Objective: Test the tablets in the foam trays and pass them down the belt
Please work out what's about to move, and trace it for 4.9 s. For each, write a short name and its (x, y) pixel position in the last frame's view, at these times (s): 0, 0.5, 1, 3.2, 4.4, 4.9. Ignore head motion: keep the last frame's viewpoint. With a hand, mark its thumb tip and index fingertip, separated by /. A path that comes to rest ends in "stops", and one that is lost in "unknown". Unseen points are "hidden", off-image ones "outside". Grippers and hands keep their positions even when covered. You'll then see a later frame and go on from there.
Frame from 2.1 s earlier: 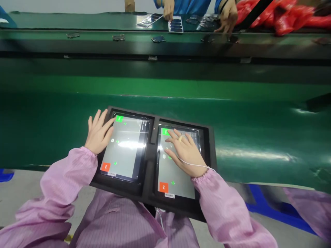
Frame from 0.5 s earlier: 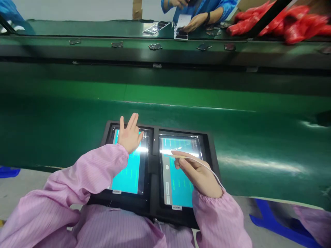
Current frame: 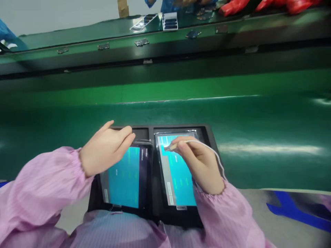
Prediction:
black tablet: (126, 176) (126, 190) (120, 198) (120, 153) (125, 158) (127, 166)
white earphone cable: (204, 145) (213, 168) (221, 173) (220, 107) (179, 145) (187, 155)
left hand: (134, 136)/(131, 146) (127, 172)/(124, 182) (82, 198)/(98, 181) (83, 162)/(100, 150) (100, 135)/(112, 135) (107, 137)/(121, 137)
right hand: (178, 141)/(170, 151) (168, 168)/(157, 172) (164, 179)/(152, 184) (160, 151)/(155, 116) outside outside

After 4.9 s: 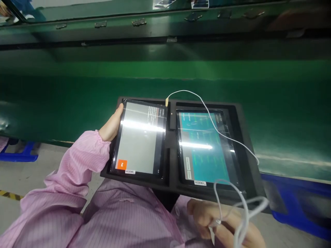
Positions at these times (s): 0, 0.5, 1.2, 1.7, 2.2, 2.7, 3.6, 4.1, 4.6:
black tablet: (141, 138) (142, 139) (150, 127) (145, 125) (147, 124) (146, 126) (145, 130) stops
white earphone cable: (215, 127) (212, 122) (268, 62) (308, 62) (264, 52) (265, 49) (257, 55) (241, 63) (191, 78)
left hand: (125, 102)/(137, 108) (126, 112)/(130, 113) (116, 114)/(116, 105) (101, 125)/(97, 113) (124, 145)/(122, 125) (103, 136)/(119, 122) (96, 111)/(114, 109) (103, 117)/(113, 109) (115, 116)/(124, 114)
right hand: (210, 225)/(195, 226) (170, 202)/(157, 195) (202, 104)/(194, 101) (223, 76)/(231, 81) (211, 76)/(207, 79) (210, 74)/(205, 79) (211, 79)/(203, 84) (210, 85)/(188, 87) (189, 82)/(172, 82)

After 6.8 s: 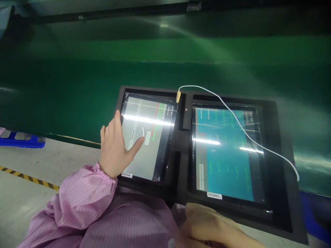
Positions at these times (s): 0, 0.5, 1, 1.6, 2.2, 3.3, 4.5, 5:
white earphone cable: hidden hidden (224, 116) (221, 116) (220, 114) (188, 91) hidden hidden
left hand: (145, 138)/(120, 109) (131, 146)/(122, 118) (142, 156)/(150, 139) (131, 146)/(137, 131) (132, 138)/(135, 121) (164, 101)/(160, 106) (182, 102)/(166, 104) (210, 111)/(196, 106)

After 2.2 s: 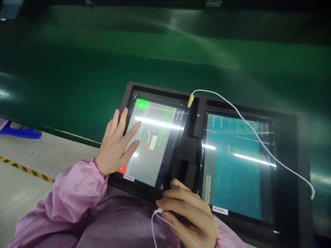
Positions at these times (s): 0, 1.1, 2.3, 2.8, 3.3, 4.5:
white earphone cable: (248, 126) (199, 93) hidden hidden outside hidden
left hand: (136, 140)/(141, 122) (174, 103)/(168, 107) (196, 106)/(176, 106) (224, 119)/(208, 111) (224, 113)/(209, 111) unknown
right hand: (166, 208)/(159, 207) (189, 97)/(191, 106) unknown

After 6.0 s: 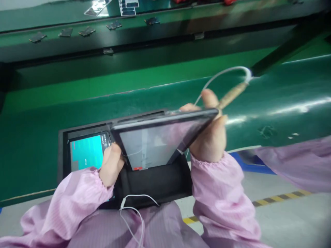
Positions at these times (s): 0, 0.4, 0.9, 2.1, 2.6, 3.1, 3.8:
black tablet: (160, 140) (146, 147) (149, 152) stops
white earphone cable: (238, 68) (154, 92) (154, 92) hidden (170, 133) (169, 130) (169, 130)
left hand: (116, 139)/(136, 137) (117, 125)/(133, 126) (123, 128)/(135, 131) (138, 161)/(141, 146) (152, 168)/(154, 154) (141, 165)/(140, 150) (138, 148)/(135, 134)
right hand: (218, 116)/(191, 105) (160, 167)/(149, 150) (151, 203)/(135, 190) unknown

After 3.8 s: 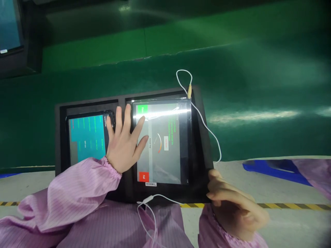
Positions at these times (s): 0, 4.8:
black foam tray with two tablets: (16, 41) (4, 34)
left hand: (147, 135)/(146, 117) (61, 56)/(59, 58)

